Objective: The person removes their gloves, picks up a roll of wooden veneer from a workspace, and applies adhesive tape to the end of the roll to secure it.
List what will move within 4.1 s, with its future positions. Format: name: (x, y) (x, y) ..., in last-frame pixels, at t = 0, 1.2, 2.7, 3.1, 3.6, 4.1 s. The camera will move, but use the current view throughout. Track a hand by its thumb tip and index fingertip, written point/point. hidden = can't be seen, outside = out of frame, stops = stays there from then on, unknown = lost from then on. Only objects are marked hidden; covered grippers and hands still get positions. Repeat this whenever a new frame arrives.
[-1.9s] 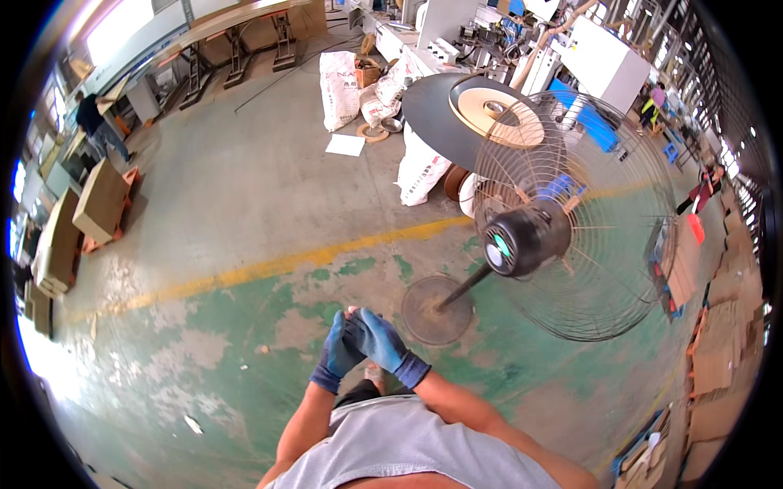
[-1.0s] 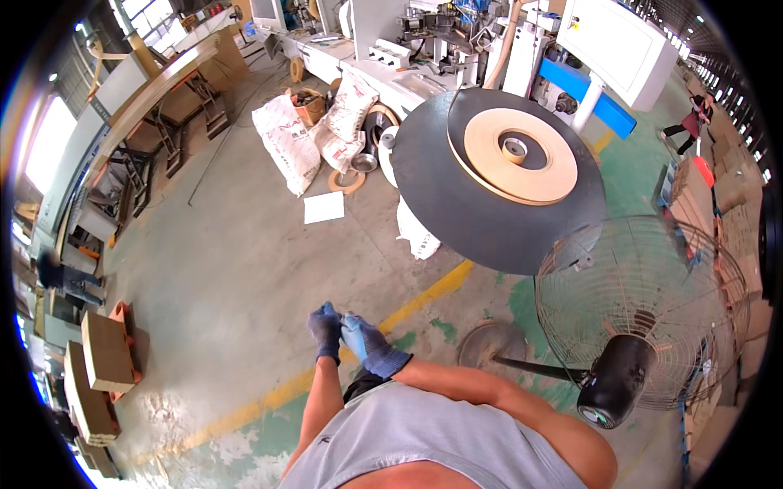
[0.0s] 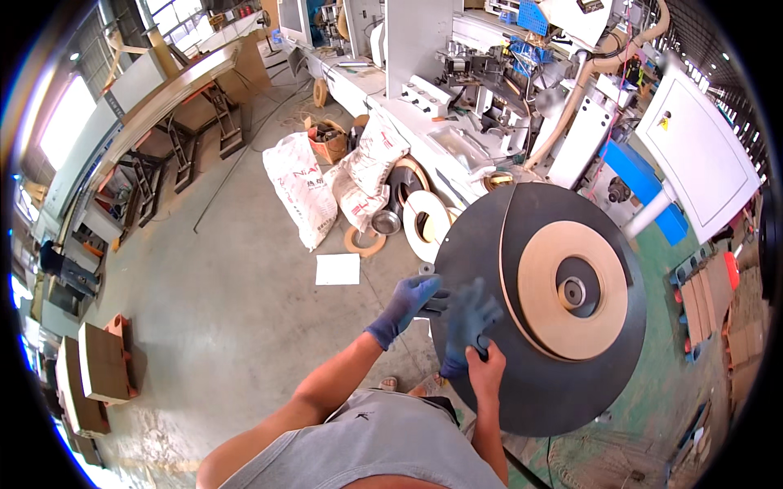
blue work glove: (469, 323) (495, 322) stops
blue work glove: (405, 308) (494, 333) (481, 357) (529, 410) (527, 383) (527, 383)
left hand: (438, 280)/(445, 284) (508, 347)/(525, 345) (478, 368)/(502, 371) (491, 285)/(502, 278) (489, 267)/(493, 270) (498, 262)/(502, 260)
right hand: (470, 347)/(477, 336) (551, 342)/(548, 343) (528, 378)/(517, 381) (548, 417)/(545, 423) (548, 386)/(557, 388) (553, 330)/(565, 320)

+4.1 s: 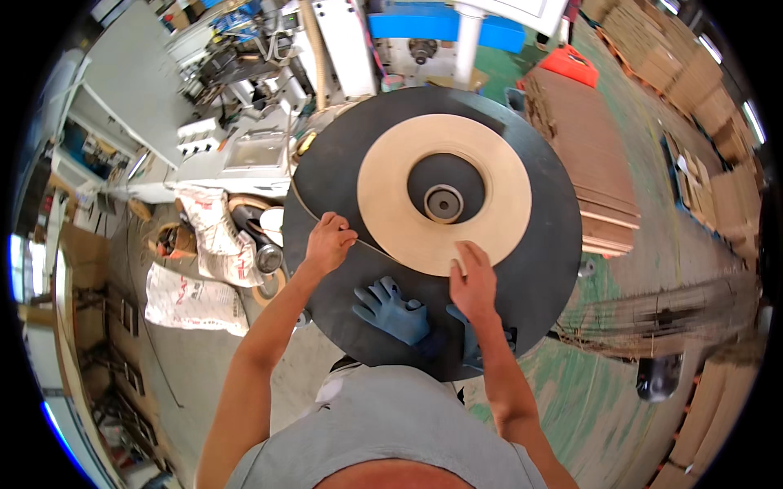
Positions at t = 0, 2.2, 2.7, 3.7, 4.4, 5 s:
roll of light wooden veneer edge banding: (444, 193) (427, 192) (416, 200) (418, 223) (421, 228) (431, 231)
left hand: (353, 241)/(355, 237) (375, 268)/(388, 227) (415, 294)/(405, 256) (412, 317)/(419, 275) (445, 321)/(440, 279) (468, 322)/(468, 284)
right hand: (456, 263)/(459, 244) (391, 260)/(394, 227) (406, 239)/(413, 222) (445, 256)/(452, 260) (411, 255)/(417, 245) (365, 264)/(387, 235)

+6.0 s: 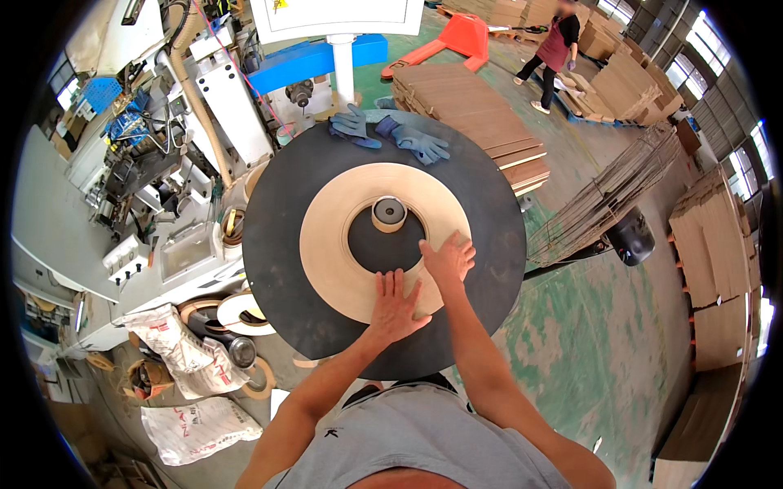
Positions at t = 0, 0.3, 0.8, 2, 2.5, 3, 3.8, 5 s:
roll of light wooden veneer edge banding: (385, 243) (387, 243) (392, 243) (409, 226) (400, 217) (396, 211) (401, 210) (385, 207)
left hand: (428, 318)/(421, 281) (435, 313)/(423, 279) (441, 317)/(434, 281) (464, 293)/(451, 251) (475, 258)/(454, 229) (467, 259)/(450, 225) (435, 283)/(432, 241) (450, 265)/(435, 239)
right hand: (428, 247)/(462, 233) (432, 243)/(460, 224) (437, 237)/(454, 212) (410, 180)/(382, 169) (377, 183)/(357, 182) (486, 218)/(488, 213) (461, 218)/(473, 214) (422, 198)/(443, 179)

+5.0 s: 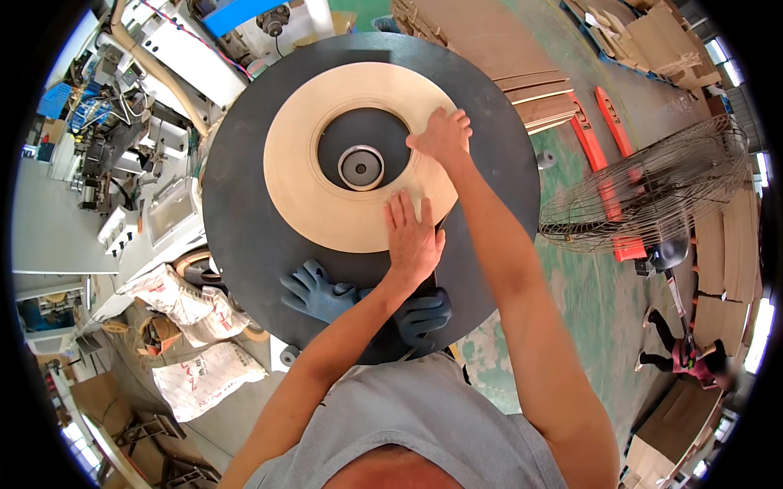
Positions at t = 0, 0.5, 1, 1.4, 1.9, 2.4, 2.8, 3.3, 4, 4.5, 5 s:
roll of light wooden veneer edge banding: (363, 156) (352, 157) (351, 158) (353, 159) (353, 159) (353, 159) (354, 158) (353, 161) (357, 181) stops
left hand: (441, 232)/(424, 200) (457, 229)/(453, 221) (512, 225)/(507, 223) (434, 239)/(435, 226) (419, 250)/(425, 238) (404, 244)/(397, 213) (403, 247)/(385, 205) (401, 251)/(387, 210) (372, 281)/(376, 235) (378, 277)/(382, 228) (384, 273)/(385, 227)
right hand: (413, 143)/(442, 119) (392, 127)/(410, 89) (386, 127)/(402, 88) (391, 125)/(407, 87) (392, 124)/(406, 89) (396, 128)/(410, 88) (400, 128)/(390, 106) (405, 177)/(397, 174) (408, 268)/(384, 217) (417, 264)/(384, 220) (416, 262)/(383, 218)

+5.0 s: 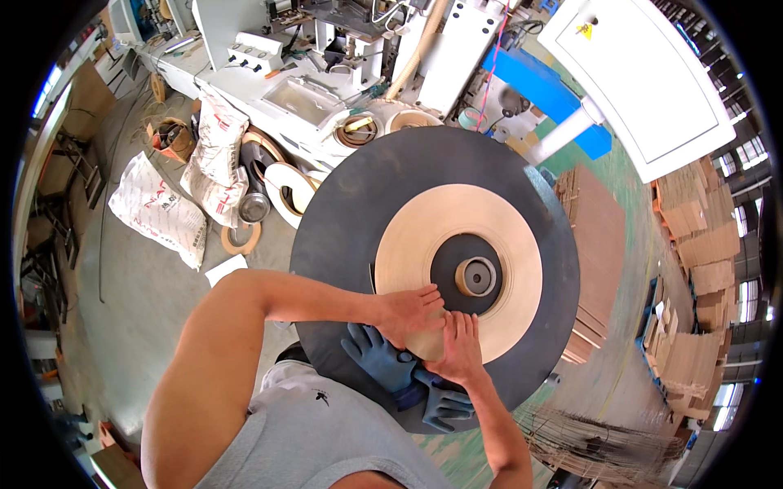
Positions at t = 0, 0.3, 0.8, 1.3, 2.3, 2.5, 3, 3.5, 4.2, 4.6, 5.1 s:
roll of light wooden veneer edge banding: (459, 273) (460, 275) (465, 263) (447, 241) (400, 186) (392, 180) (391, 192) (389, 197) (380, 210) (375, 200) (382, 207)
blue work glove: (383, 363) (383, 363) (383, 363) (383, 363) (383, 363) (383, 363) (383, 363) (409, 306) (504, 382) (469, 363) (469, 363)
left hand: (405, 343)/(441, 320) (407, 340)/(441, 322) (404, 324)/(451, 299) (385, 296)/(437, 280) (303, 200)/(352, 199) (301, 189)/(341, 188) (300, 196)/(336, 199) (296, 200)/(334, 204) (285, 213)/(326, 218) (289, 212)/(329, 216) (290, 219)/(327, 223)
right hand: (430, 358)/(447, 314) (431, 360)/(450, 314) (439, 355)/(459, 298) (420, 335)/(445, 278) (321, 242)/(359, 213) (310, 227)/(351, 199) (313, 228)/(348, 206) (384, 327)/(395, 329) (474, 383)/(487, 394) (386, 247)/(413, 240) (387, 251)/(412, 249)

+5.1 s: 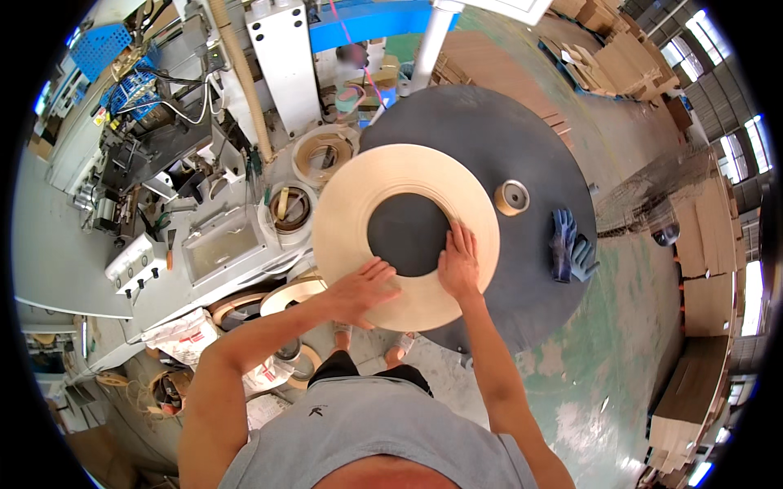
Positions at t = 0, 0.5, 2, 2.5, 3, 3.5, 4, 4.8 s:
roll of light wooden veneer edge banding: (406, 236) (407, 238) (407, 237) (407, 236) (406, 236) (406, 237) (406, 238) (423, 237)
right hand: (443, 253)/(452, 232) (452, 258)/(455, 240) (407, 276)/(418, 281) (403, 273)/(413, 278) (403, 274)/(410, 278) (418, 278)/(429, 279) (410, 278)/(421, 282) (403, 304)/(418, 279)

